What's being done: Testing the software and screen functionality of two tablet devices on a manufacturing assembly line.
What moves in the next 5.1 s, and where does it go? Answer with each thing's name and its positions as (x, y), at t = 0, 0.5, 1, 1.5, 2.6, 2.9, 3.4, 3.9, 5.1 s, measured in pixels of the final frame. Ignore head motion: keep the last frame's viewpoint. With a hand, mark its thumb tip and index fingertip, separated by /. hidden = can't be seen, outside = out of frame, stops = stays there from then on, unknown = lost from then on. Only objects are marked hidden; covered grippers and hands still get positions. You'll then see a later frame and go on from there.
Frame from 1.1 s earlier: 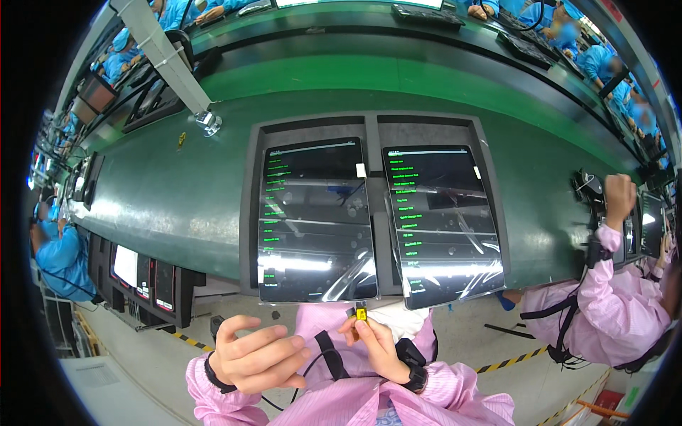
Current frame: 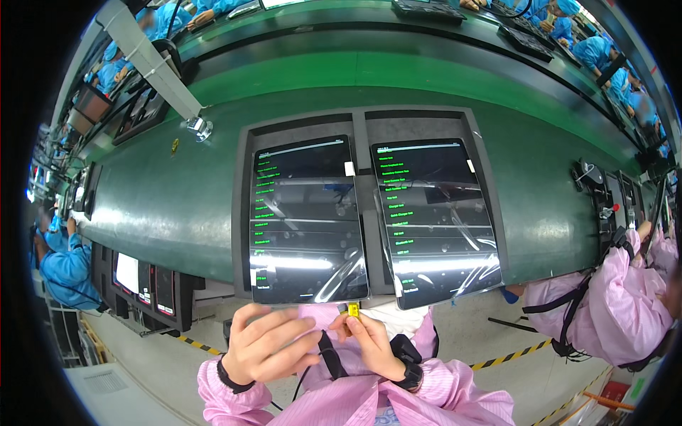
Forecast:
yellow USB test dongle: hidden hidden hidden hidden (471, 312) (492, 297) (477, 300) (475, 297) hidden
left hand: (319, 352)/(316, 335) (346, 318)/(350, 289) (342, 307)/(349, 291) (339, 306)/(349, 292) (235, 305)/(254, 269) (285, 351)/(294, 296) (390, 377)/(397, 323) (429, 370)/(431, 336) (474, 295)/(478, 281)
right hand: (352, 319)/(333, 325) (363, 314)/(352, 314) (368, 302)/(360, 317) (368, 303)/(360, 317) (472, 319)/(458, 328) (493, 305)/(482, 318) (479, 307)/(466, 318) (477, 304)/(463, 315) (481, 285)/(480, 283)

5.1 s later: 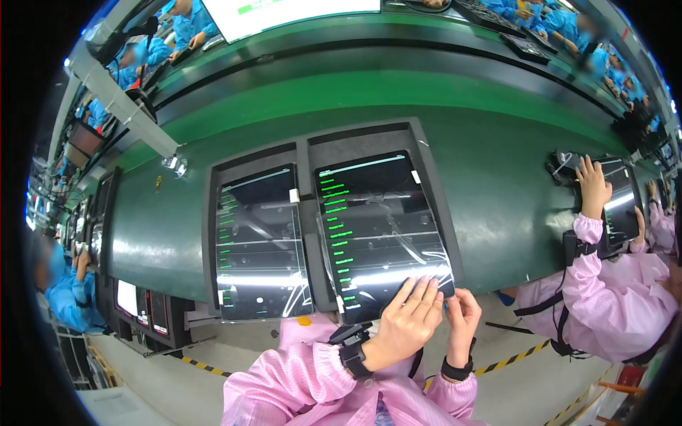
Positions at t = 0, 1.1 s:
left hand: (434, 308)/(436, 294) (285, 365)/(279, 345)
right hand: (448, 296)/(447, 295) (419, 302)/(418, 278)

